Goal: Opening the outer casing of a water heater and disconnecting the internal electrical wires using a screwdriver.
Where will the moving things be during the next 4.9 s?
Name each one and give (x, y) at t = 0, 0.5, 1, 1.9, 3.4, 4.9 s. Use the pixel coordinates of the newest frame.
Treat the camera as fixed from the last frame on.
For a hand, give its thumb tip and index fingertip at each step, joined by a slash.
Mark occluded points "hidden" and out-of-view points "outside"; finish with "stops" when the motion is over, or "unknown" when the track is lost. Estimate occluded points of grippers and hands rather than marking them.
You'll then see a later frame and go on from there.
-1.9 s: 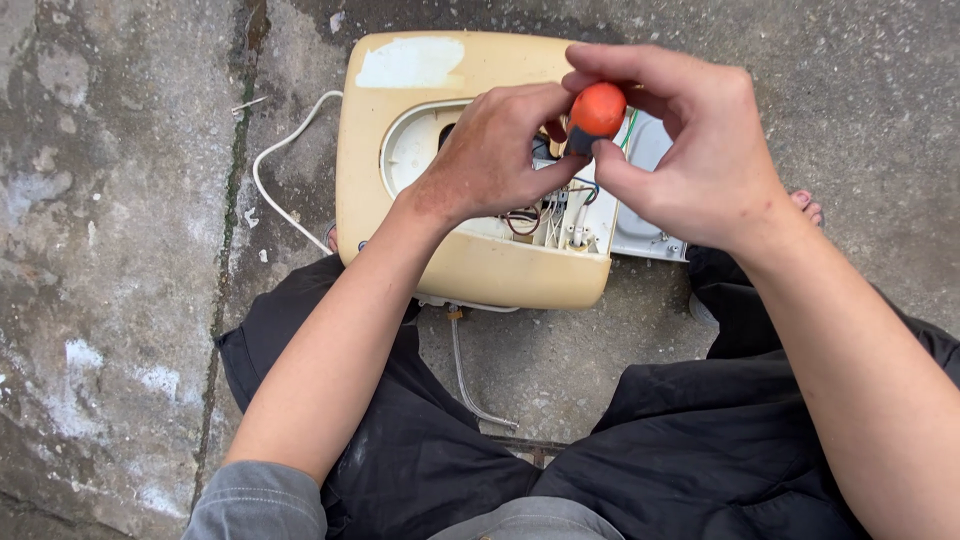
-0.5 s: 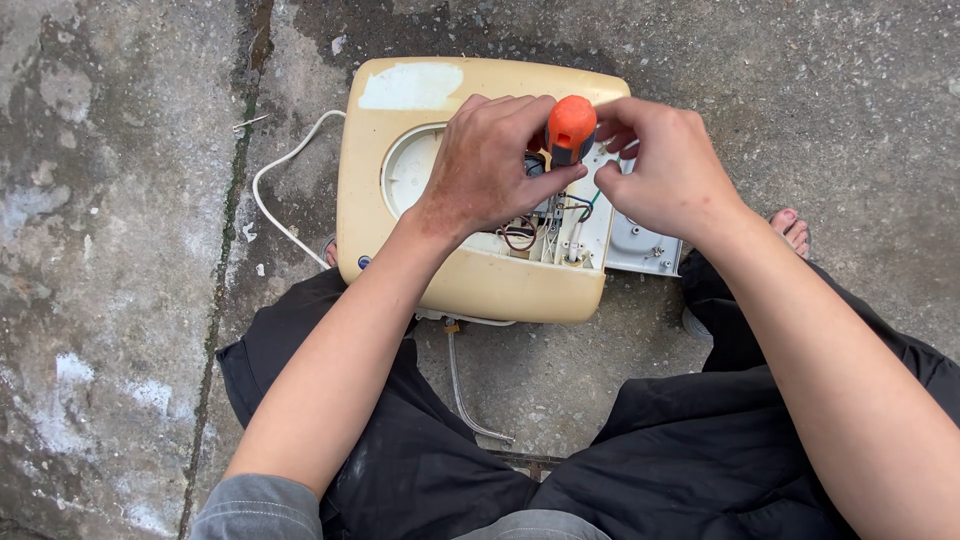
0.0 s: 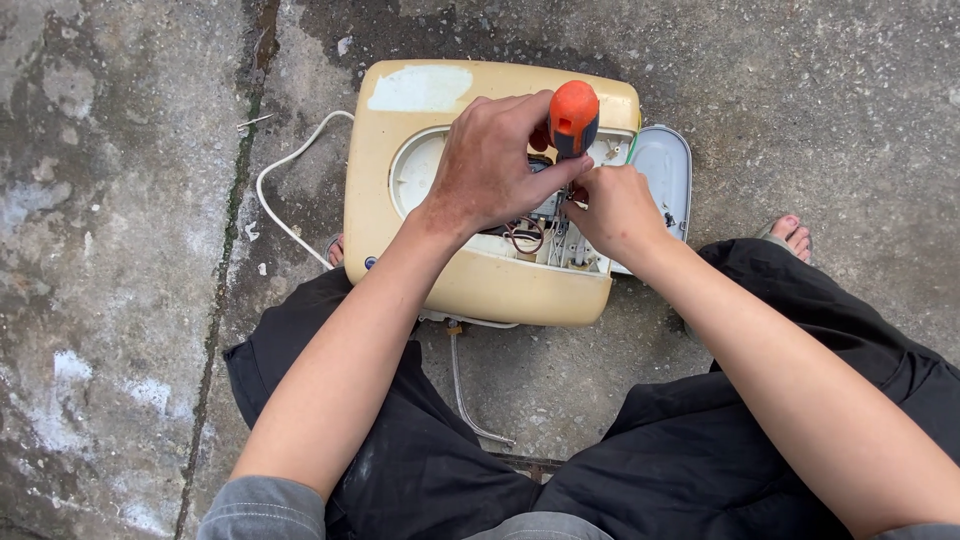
orange and dark blue screwdriver: (571, 129) (520, 77) (397, 133) (533, 134) (571, 180) (586, 170)
left hand: (583, 161)/(569, 131) (555, 103)/(533, 80) (413, 154)/(399, 126) (550, 161)/(540, 140) (560, 215)/(574, 171) (584, 198)/(586, 161)
right hand: (578, 210)/(578, 202) (664, 156)/(661, 143) (673, 197)/(673, 192) (788, 187)/(782, 166) (613, 209)/(600, 168) (595, 195)/(576, 143)

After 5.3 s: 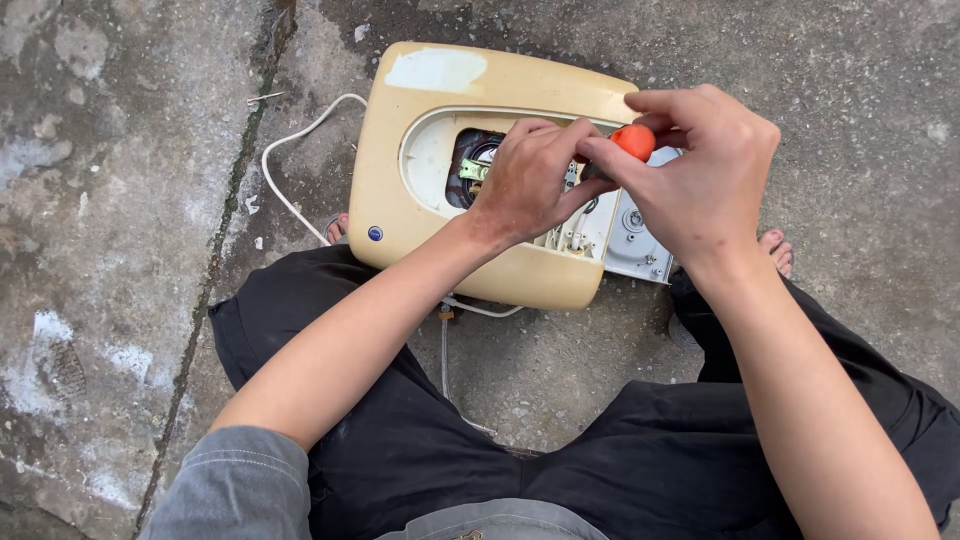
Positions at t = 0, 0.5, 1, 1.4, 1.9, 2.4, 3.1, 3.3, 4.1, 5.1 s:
left hand: (613, 185)/(599, 148) (618, 200)/(611, 157) (594, 190)/(623, 145) (611, 194)/(612, 148) (599, 198)/(616, 140) (595, 191)/(609, 138) (596, 187)/(614, 144) (605, 182)/(614, 145) (610, 178)/(609, 149) (617, 183)/(619, 148)
right hand: (593, 139)/(634, 102) (586, 144)/(633, 84) (636, 170)/(608, 125) (620, 169)/(619, 126) (624, 179)/(617, 113) (631, 173)/(626, 101) (607, 181)/(635, 122) (623, 173)/(636, 150) (605, 172)/(634, 120) (610, 157)/(651, 107)

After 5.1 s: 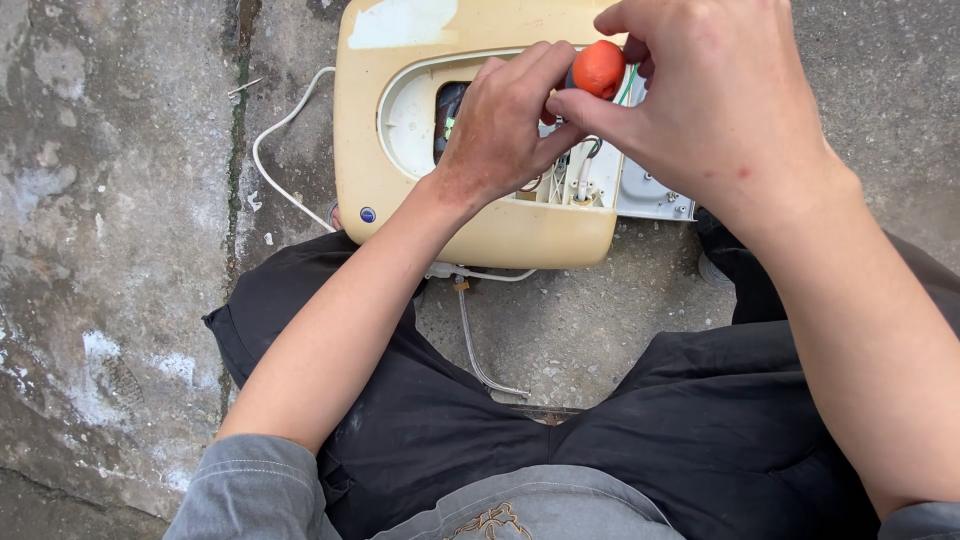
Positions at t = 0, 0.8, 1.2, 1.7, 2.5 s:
orange and dark blue screwdriver: (591, 77) (585, 87) (563, 77) (519, 44) (429, 59)
left hand: (594, 121)/(588, 79) (573, 126)/(590, 81) (586, 110)/(570, 61) (561, 72)/(528, 55) (472, 75)/(449, 57)
right hand: (575, 91)/(612, 22) (589, 116)/(562, 46) (616, 123)/(592, 39) (587, 154)/(598, 135) (739, 167)/(742, 171)

